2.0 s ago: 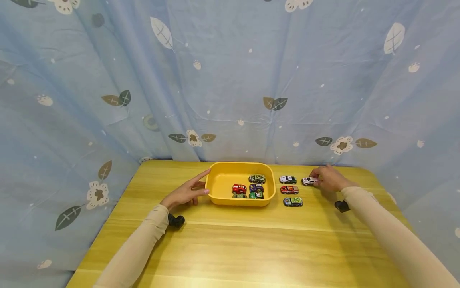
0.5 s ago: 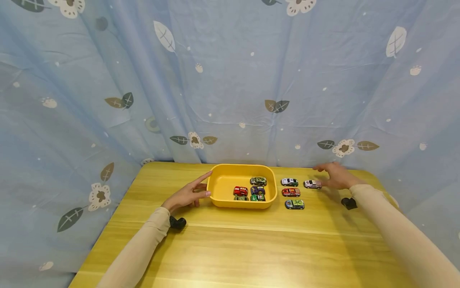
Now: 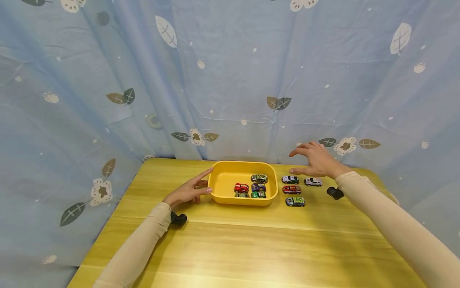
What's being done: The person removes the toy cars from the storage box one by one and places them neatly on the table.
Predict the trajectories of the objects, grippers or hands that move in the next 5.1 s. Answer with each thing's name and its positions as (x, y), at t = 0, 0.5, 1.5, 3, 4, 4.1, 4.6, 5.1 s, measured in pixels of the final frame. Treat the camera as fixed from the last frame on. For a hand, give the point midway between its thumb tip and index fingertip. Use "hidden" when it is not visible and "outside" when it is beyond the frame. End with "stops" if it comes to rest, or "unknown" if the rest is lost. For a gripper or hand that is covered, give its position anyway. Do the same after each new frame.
red toy car: (242, 188) (242, 188) (242, 188) (240, 187) (267, 170) (272, 169) (303, 170) (322, 185)
right hand: (288, 164) (261, 169) (243, 184) (240, 188) (267, 170) (272, 170) (302, 171) (321, 185)

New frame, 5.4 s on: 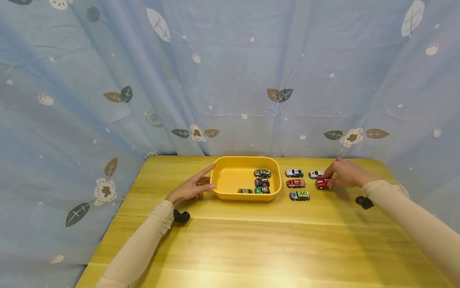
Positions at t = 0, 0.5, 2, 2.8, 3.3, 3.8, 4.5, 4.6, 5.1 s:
right hand: (324, 184) (321, 184) (292, 153) (250, 163) (243, 177) (240, 185) (245, 191) (245, 191) (241, 192)

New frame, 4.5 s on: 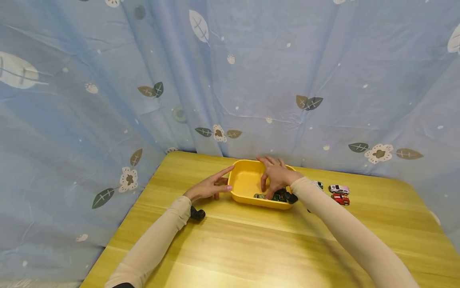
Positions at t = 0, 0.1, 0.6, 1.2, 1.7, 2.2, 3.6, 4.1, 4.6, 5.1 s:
olive green toy car: (261, 196) (261, 196) (259, 197) (258, 196) (257, 193) (274, 181) (351, 208) (345, 214) stops
right hand: (262, 196) (262, 196) (258, 196) (258, 199) (256, 194) (273, 182) (349, 210) (344, 215) (343, 216) (335, 188)

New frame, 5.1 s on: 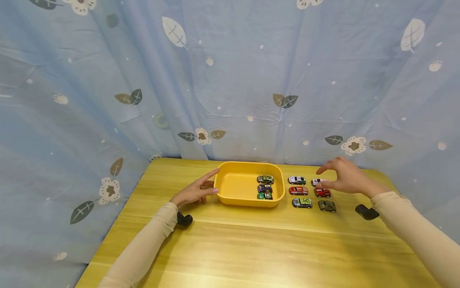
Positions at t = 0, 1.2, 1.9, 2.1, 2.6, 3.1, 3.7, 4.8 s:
green camouflage toy car: (265, 179) (265, 179) (265, 179) (265, 179) (265, 179) (265, 180) (264, 176) (313, 166)
right hand: (316, 181) (270, 173) (260, 179) (260, 179) (260, 180) (263, 181) (263, 176) (310, 167)

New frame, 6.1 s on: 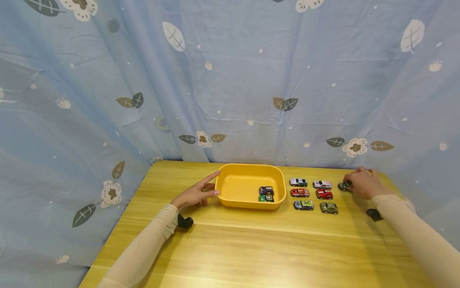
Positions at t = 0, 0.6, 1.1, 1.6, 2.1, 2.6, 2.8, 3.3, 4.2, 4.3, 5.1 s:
blue and purple toy car: (266, 190) (266, 190) (266, 190) (266, 190) (266, 190) (266, 190) (266, 190) (266, 191) (265, 190) (265, 190) (265, 173)
right hand: (345, 187) (344, 186) (344, 177) (314, 154) (282, 154) (263, 171) (258, 181) (256, 189) (264, 191) (265, 191) (263, 174)

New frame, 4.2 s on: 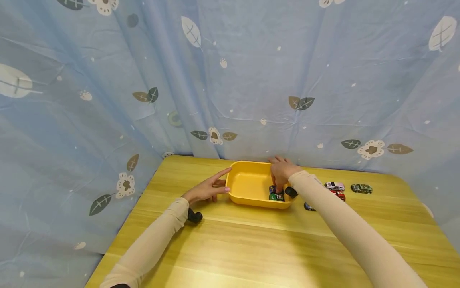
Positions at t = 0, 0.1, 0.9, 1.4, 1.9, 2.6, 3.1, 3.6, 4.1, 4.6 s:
blue and purple toy car: (276, 190) (276, 189) (277, 172) (312, 169) (343, 176) (370, 200) (366, 200) (367, 200) (366, 200) hidden
right hand: (275, 190) (275, 190) (275, 174) (311, 171) (344, 181) (374, 199) (368, 199) (369, 201) (365, 201) (328, 183)

